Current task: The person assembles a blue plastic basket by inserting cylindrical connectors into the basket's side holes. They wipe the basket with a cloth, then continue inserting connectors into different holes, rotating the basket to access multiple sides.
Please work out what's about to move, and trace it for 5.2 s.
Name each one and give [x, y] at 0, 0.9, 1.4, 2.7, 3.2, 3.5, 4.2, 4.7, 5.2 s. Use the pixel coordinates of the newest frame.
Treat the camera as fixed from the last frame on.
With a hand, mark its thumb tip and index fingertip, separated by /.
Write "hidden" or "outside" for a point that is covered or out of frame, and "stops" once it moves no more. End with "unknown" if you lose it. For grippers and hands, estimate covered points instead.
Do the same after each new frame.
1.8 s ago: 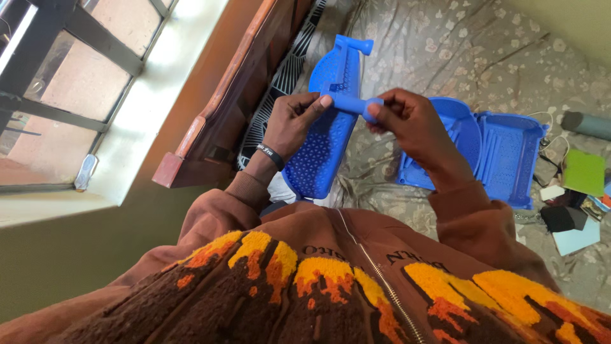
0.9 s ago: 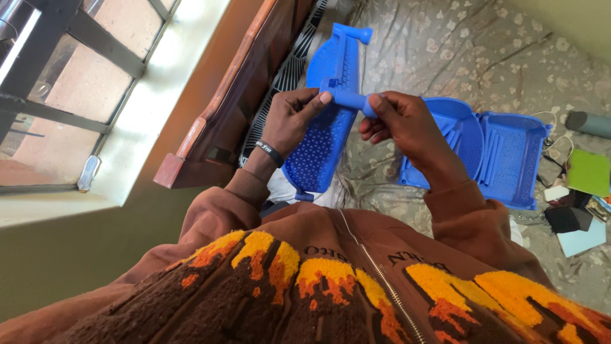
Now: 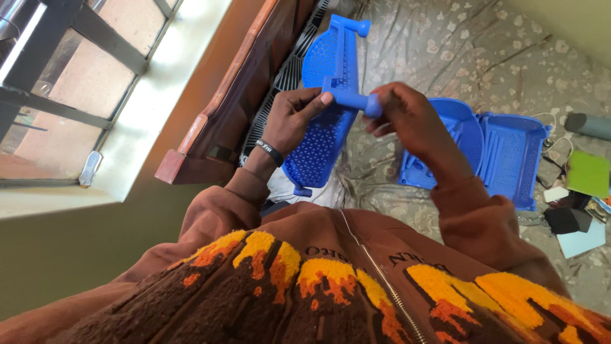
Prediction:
left hand: [329, 96]/[325, 111] [322, 91]/[330, 99] [325, 93]/[332, 100] [323, 93]/[327, 103] [322, 90]/[326, 100] [321, 91]/[325, 97] [321, 91]/[326, 99] stops
right hand: [382, 93]/[371, 99] [357, 115]/[371, 90] [355, 111]/[371, 81] [363, 102]/[361, 99] [358, 103]/[358, 102] [354, 119]/[366, 98] [364, 107]/[364, 97] [369, 100]/[362, 105] [364, 102]/[358, 103]

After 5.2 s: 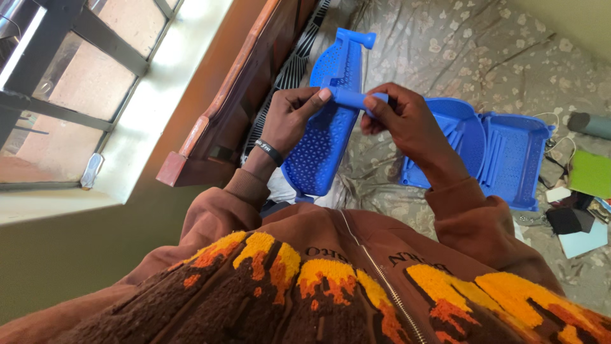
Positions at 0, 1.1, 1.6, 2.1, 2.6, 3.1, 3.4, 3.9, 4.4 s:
blue perforated plastic basket: [325, 119] [323, 121] [322, 122] [323, 123] [325, 123] [345, 127] [373, 132] [399, 149] [387, 139]
blue knobbed plastic connector leg: [361, 100] [362, 101] [361, 102] [366, 104] [415, 76] [431, 145] [420, 183] [456, 173] [508, 173]
left hand: [327, 92]/[329, 104] [322, 93]/[327, 103] [323, 94]/[325, 105] [321, 93]/[326, 102] [314, 89]/[315, 111] [331, 92]/[337, 109] [345, 89]/[330, 117] [380, 125]/[371, 139] [395, 136]/[395, 138]
right hand: [367, 101]/[362, 103] [361, 124]/[375, 93] [368, 120]/[376, 98] [364, 123]/[379, 95] [403, 97]/[411, 92] [420, 155]/[418, 155] [414, 174]/[411, 174] [421, 174]/[434, 174] [403, 163]/[401, 166]

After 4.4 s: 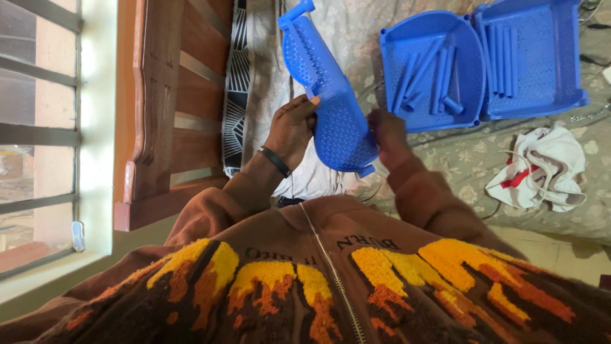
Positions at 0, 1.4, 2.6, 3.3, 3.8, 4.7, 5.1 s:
blue perforated plastic basket: [331, 100] [288, 70] [275, 81] [274, 76] [269, 78] [270, 78] [270, 87]
blue knobbed plastic connector leg: [300, 11] [300, 11] [335, 45] [338, 47] [337, 47] [337, 46] [335, 56]
left hand: [316, 101]/[318, 104] [290, 63]/[295, 49] [270, 44]/[284, 59] [270, 49]/[286, 53] [268, 48]/[282, 59] [264, 49]/[280, 50] [263, 52]/[279, 54]
right hand: [373, 113]/[372, 117] [308, 103]/[312, 69] [308, 27]/[319, 56] [329, 26]/[326, 65] [316, 50]/[317, 51] [308, 60]/[310, 48] [318, 45]/[321, 73]

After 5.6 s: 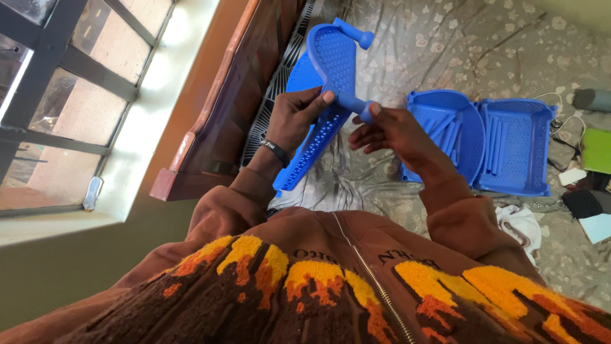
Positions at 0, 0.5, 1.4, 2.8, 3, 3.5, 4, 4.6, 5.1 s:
blue perforated plastic basket: [323, 107] [327, 105] [322, 112] [317, 119] stops
left hand: [332, 96]/[334, 105] [333, 99]/[337, 103] [326, 98]/[334, 98] [319, 94]/[327, 96] stops
right hand: [375, 108]/[360, 125] [385, 104]/[362, 123] [353, 118]/[364, 109] [350, 127]/[363, 105] [352, 123]/[363, 98] [347, 117]/[359, 102] [354, 124]/[367, 101] [361, 111]/[367, 99] [356, 116]/[366, 98]

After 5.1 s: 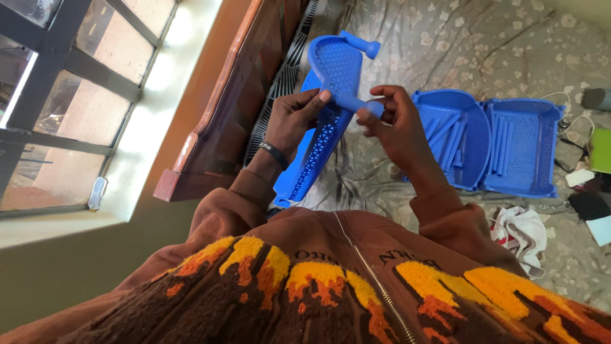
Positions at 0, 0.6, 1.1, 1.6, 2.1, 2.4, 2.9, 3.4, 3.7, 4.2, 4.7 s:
blue perforated plastic basket: [323, 117] [320, 116] [322, 118] [354, 116] [388, 114] [396, 108] [411, 106] [403, 124] [398, 131] [398, 138] [386, 146]
blue knobbed plastic connector leg: [364, 107] [368, 110] [380, 99] [412, 163] [447, 164] [472, 160] [472, 160] [472, 160] [472, 160] hidden hidden
blue knobbed plastic connector leg: [364, 46] [364, 46] [364, 46] [364, 46] [364, 46] [364, 46] [364, 46] [364, 46] [364, 46] [364, 46] [483, 108]
left hand: [326, 94]/[334, 96] [320, 92]/[330, 95] [321, 91]/[326, 101] [352, 123]/[357, 123] [378, 129]/[381, 127] [388, 139]/[390, 123] [405, 155]/[406, 126] [388, 106]/[394, 97] [386, 130]/[389, 104] [398, 124]/[403, 110] [406, 82]/[395, 101]
right hand: [362, 116]/[373, 98] [362, 126]/[380, 101] [382, 110]/[376, 115] [414, 152]/[412, 160] [453, 158]/[446, 160] [428, 149]/[419, 149] [420, 129]/[406, 129] [405, 162]/[411, 137] [405, 155]/[411, 133] [425, 118]/[432, 99] [446, 102]/[436, 103]

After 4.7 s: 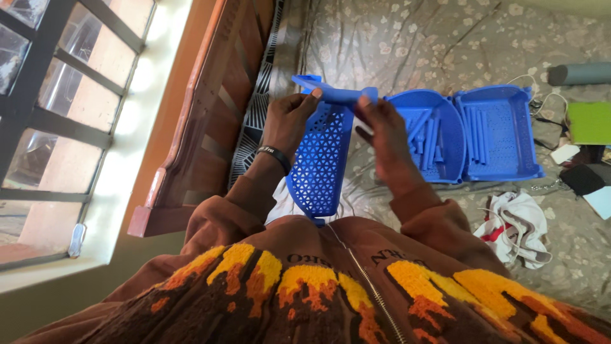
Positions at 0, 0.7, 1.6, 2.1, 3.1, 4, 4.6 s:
blue knobbed plastic connector leg: [354, 97] [356, 101] [356, 103] [356, 105] [359, 109] [354, 105] [352, 107]
left hand: [321, 89]/[321, 108] [323, 98]/[323, 107] [324, 101]/[324, 112] [325, 102]/[325, 115] [326, 104]/[327, 118] [317, 103]/[321, 111] [317, 103]/[319, 113]
right hand: [364, 102]/[361, 104] [368, 102]/[367, 95] [368, 105]/[366, 101] [367, 104]/[366, 108] [360, 113]/[366, 102] [355, 116]/[363, 101] [361, 109]/[363, 105]

